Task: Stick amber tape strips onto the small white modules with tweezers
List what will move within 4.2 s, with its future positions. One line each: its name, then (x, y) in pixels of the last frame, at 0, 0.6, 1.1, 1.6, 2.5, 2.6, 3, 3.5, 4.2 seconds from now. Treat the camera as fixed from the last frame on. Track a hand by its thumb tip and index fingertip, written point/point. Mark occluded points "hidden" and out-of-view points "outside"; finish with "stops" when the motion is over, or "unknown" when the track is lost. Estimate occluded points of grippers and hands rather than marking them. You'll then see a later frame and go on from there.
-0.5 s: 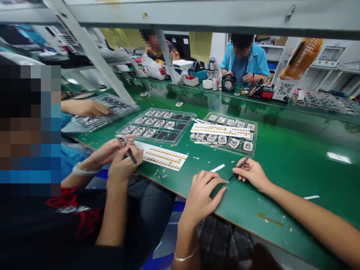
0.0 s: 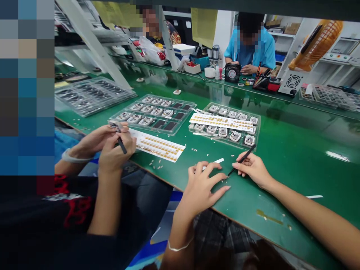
black tweezers: (241, 160) (252, 147) (252, 146) (252, 147) (252, 148) (253, 147) (252, 147) (252, 147) (241, 157)
left hand: (227, 186)/(226, 179) (218, 175)/(223, 174) (217, 175)/(221, 173) (218, 174)/(221, 173) (218, 174)/(221, 172) (218, 174)/(221, 172) (219, 174)/(221, 172) (219, 174)/(221, 172) (219, 176)/(222, 175)
right hand: (232, 166)/(239, 161) (241, 146)/(248, 147) (242, 147)/(248, 147) (242, 146)/(252, 146) (241, 147)/(251, 147) (242, 146)/(252, 147) (242, 147)/(251, 147) (241, 147)/(251, 147) (229, 162)/(240, 158)

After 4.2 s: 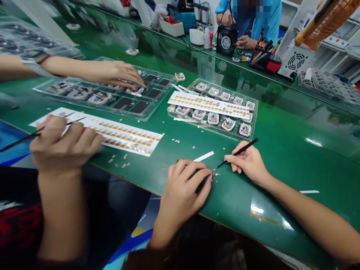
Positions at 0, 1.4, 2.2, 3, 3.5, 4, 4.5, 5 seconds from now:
black tweezers: (237, 153) (249, 141) (249, 141) (236, 153) (241, 150) (216, 138) stops
left hand: (208, 175)/(212, 174) (206, 175)/(212, 171) (206, 174)/(211, 170) (202, 176)/(211, 175) (205, 176)/(214, 175) (206, 180)/(211, 180) (208, 182)/(211, 186) (208, 183)/(210, 186)
right hand: (222, 160)/(235, 154) (236, 141)/(247, 139) (236, 140)/(246, 140) (223, 160)/(235, 154) (229, 154)/(240, 151) (200, 136)/(214, 136) stops

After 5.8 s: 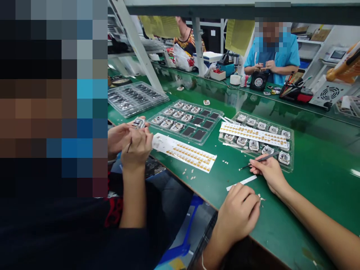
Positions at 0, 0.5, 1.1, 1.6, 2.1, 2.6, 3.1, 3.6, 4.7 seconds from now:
black tweezers: (259, 160) (257, 161) (263, 163) (279, 178) (280, 178) (279, 179) (298, 167) (249, 176) (292, 176)
left hand: (257, 201)/(259, 206) (256, 202)/(258, 207) (253, 206)/(254, 209) (255, 209)/(258, 199) (258, 213)/(259, 200) (260, 210)/(258, 198) (258, 206)/(259, 197) (236, 189)/(235, 182) (265, 210)/(263, 197)
right hand: (248, 160)/(255, 160) (248, 160)/(257, 160) (254, 166)/(263, 164) (268, 181)/(276, 179) (267, 183)/(275, 180) (267, 185)/(274, 181) (285, 169)/(290, 167) (244, 162)/(247, 169) (293, 171)/(295, 173)

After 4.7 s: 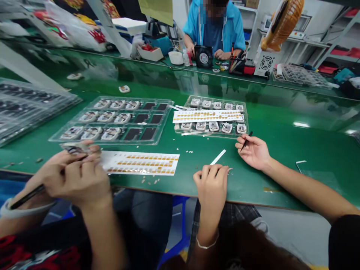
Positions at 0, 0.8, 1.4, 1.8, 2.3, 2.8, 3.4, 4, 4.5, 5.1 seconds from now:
black tweezers: (246, 142) (241, 150) (240, 149) (240, 150) (239, 149) (242, 147) (235, 170) (235, 171) (238, 155) (238, 151)
left hand: (233, 176)/(230, 167) (127, 152)/(138, 168) (123, 149)/(135, 163) (129, 150)/(140, 166) (230, 176)/(223, 171) (233, 175)/(228, 169) (233, 203)/(225, 195) (233, 204)/(225, 196) (234, 184)/(224, 180) (236, 177)/(229, 168)
right hand: (245, 138)/(248, 138) (234, 152)/(237, 149) (234, 153)/(238, 150) (233, 152)/(237, 149) (230, 154)/(237, 147) (234, 149)/(241, 144) (230, 168)/(233, 166) (229, 171)/(233, 167) (231, 159)/(237, 155) (231, 154)/(238, 148)

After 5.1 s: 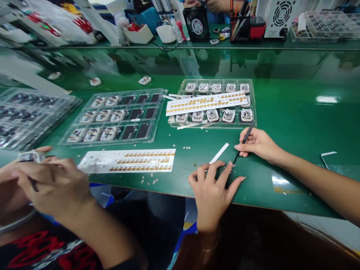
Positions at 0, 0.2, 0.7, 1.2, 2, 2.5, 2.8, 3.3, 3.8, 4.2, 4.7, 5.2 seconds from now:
black tweezers: (242, 145) (243, 145) (244, 132) (202, 132) (200, 129) (202, 128) (201, 129) (202, 130) (201, 129) (200, 130) (200, 129) (244, 143)
left hand: (240, 175)/(232, 164) (235, 172)/(231, 164) (224, 171)/(225, 175) (229, 191)/(227, 195) unknown
right hand: (233, 150)/(242, 140) (235, 144)/(244, 136) (236, 137)/(241, 130) (188, 133)/(202, 130) (187, 132)/(200, 129) (189, 133)/(200, 130) (188, 133)/(201, 130) (188, 135)/(200, 131) (189, 133)/(201, 129) (187, 135)/(199, 131) (189, 132)/(199, 129) (233, 148)/(243, 145)

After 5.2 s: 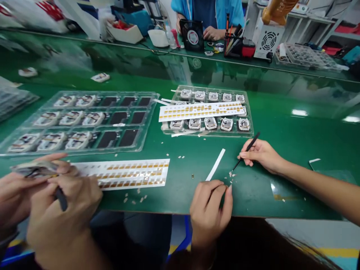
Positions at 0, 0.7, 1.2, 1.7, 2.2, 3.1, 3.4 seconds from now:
black tweezers: (246, 151) (264, 131) (295, 163) (294, 165) (207, 155) stops
left hand: (229, 198)/(223, 187) (228, 181)/(231, 175) (248, 214)/(248, 205) (252, 221)/(254, 225) (107, 177)/(119, 191) (193, 196)/(196, 195) (181, 203)/(189, 202)
right hand: (236, 157)/(243, 154) (257, 132)/(257, 134) (292, 161)/(289, 159) (288, 167)/(288, 161) (198, 156)/(208, 151) (193, 164)/(203, 155) (192, 163)/(203, 157)

